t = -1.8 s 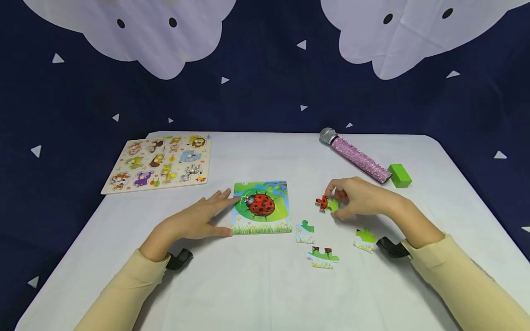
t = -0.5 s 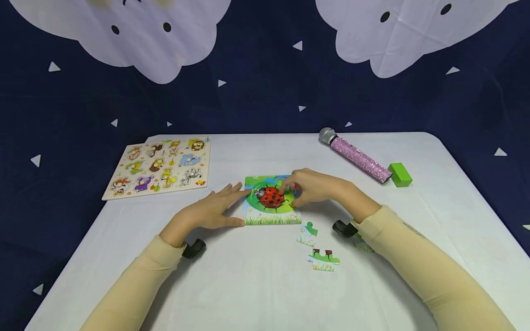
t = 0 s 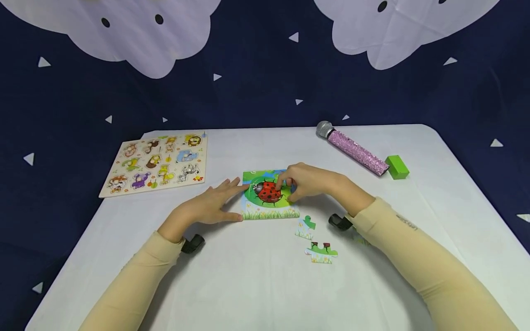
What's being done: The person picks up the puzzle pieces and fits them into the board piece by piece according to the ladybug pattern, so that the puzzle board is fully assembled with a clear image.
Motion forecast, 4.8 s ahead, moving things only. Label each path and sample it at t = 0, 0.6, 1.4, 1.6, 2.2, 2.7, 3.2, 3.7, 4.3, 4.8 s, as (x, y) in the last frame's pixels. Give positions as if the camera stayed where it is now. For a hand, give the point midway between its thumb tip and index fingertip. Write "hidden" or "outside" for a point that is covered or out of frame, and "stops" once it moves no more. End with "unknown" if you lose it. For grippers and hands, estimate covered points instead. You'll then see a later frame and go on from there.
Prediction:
right hand: (284, 197) (285, 197) (286, 198) (287, 198) (286, 197) (286, 197) (292, 204) (304, 220) (306, 229) (307, 229)

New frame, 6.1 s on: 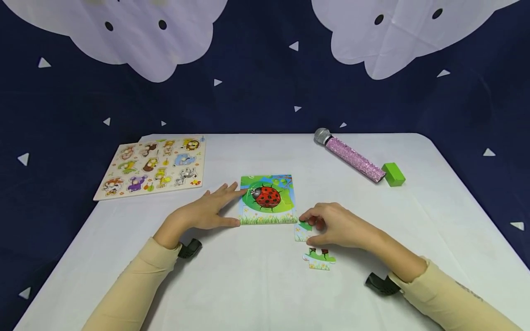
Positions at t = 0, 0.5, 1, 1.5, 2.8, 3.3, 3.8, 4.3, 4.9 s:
dark green and white corner puzzle piece: (303, 232) (304, 231) (302, 231) (286, 220) (253, 210) stops
right hand: (305, 233) (305, 231) (304, 229) (288, 219) (254, 213) (253, 214) (253, 214) (252, 214) (276, 216)

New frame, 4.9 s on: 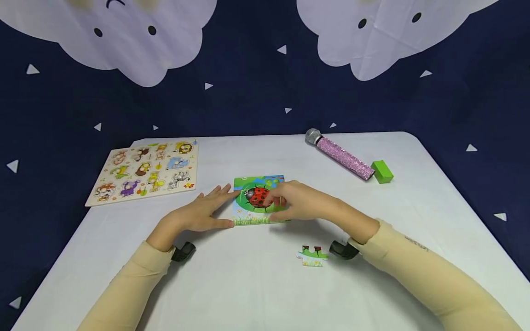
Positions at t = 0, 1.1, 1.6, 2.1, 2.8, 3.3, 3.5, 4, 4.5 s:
puzzle piece with ladybug legs: (312, 257) (312, 257) (312, 257) (313, 258) (304, 250) (296, 238) (287, 232) (268, 214) (263, 210)
right hand: (269, 215) (309, 259) (311, 260) (311, 261) (305, 253) (295, 240) (287, 234) (269, 219) (262, 215)

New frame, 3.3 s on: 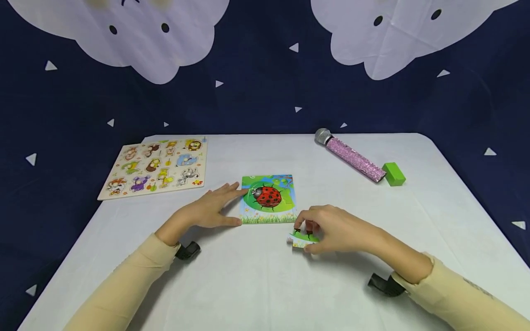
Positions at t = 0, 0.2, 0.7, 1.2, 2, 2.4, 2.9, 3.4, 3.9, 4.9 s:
puzzle piece with ladybug legs: (303, 239) (295, 233) (276, 214) (271, 210) stops
right hand: (302, 241) (294, 235) (276, 219) (269, 214) (267, 216) (268, 216) (267, 216) (269, 216) (287, 212) (328, 220)

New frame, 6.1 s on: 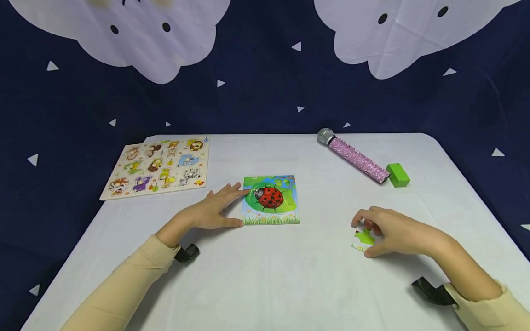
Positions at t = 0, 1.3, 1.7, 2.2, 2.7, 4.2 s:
lime green corner puzzle piece: (363, 241) (361, 240) (356, 235) (341, 229) (324, 221) hidden
right hand: (360, 244) (362, 244) (355, 239) (342, 232) (327, 225) unknown

